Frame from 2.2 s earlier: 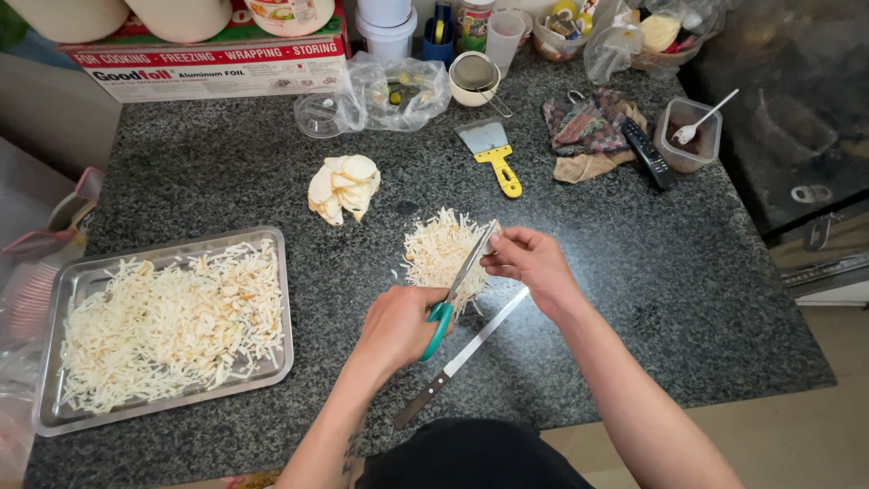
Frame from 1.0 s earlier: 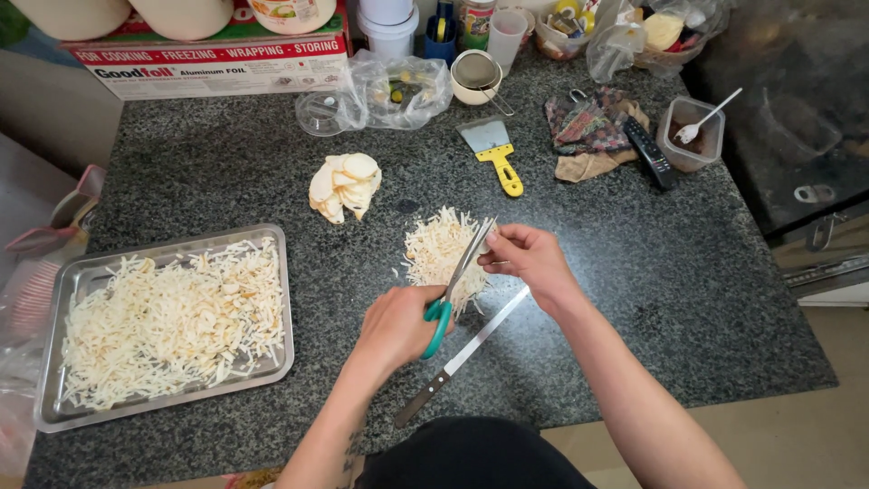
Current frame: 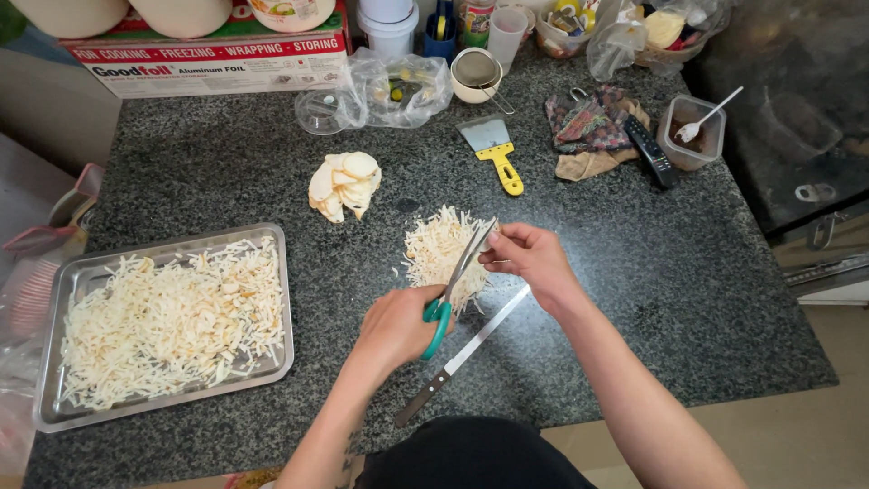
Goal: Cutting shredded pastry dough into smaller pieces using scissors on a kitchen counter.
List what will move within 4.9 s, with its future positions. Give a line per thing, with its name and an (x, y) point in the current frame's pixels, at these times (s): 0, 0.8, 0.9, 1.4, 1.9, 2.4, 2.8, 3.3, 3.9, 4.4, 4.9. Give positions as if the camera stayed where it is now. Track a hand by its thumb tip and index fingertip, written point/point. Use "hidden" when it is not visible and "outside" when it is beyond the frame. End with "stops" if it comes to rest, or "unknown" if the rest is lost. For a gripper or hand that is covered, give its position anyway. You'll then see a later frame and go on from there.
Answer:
left hand: (452, 323)/(449, 302) (452, 323)/(445, 324) (451, 323)/(444, 323) (452, 317)/(446, 294) (452, 323)/(441, 323) (457, 314)/(446, 316) (454, 319)/(450, 301) (455, 322)/(443, 324) (446, 312)/(441, 308) (453, 315)/(449, 313) (453, 317)/(444, 319)

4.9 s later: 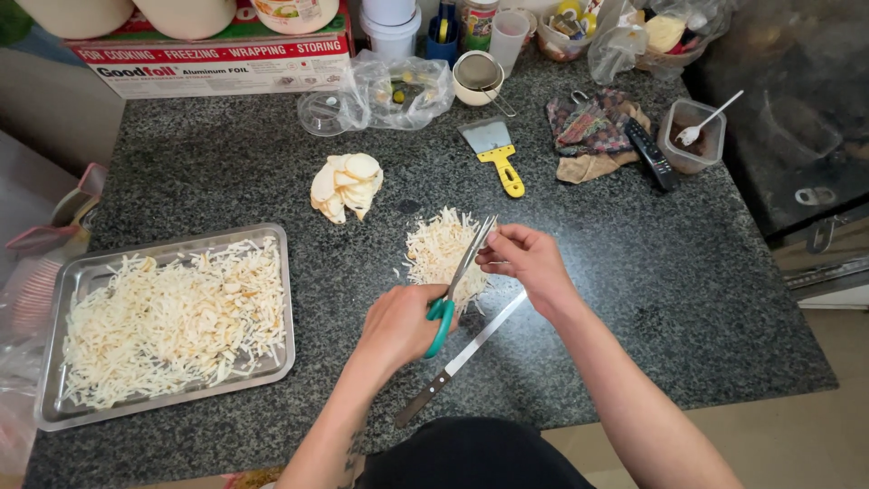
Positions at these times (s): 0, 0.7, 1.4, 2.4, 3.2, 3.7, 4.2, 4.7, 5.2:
left hand: (454, 318)/(444, 320) (451, 311)/(447, 302) (450, 323)/(444, 320) (453, 318)/(449, 311) (450, 310)/(444, 313) (454, 319)/(443, 320) (453, 322)/(447, 322) (455, 319)/(449, 312) (452, 322)/(443, 325)

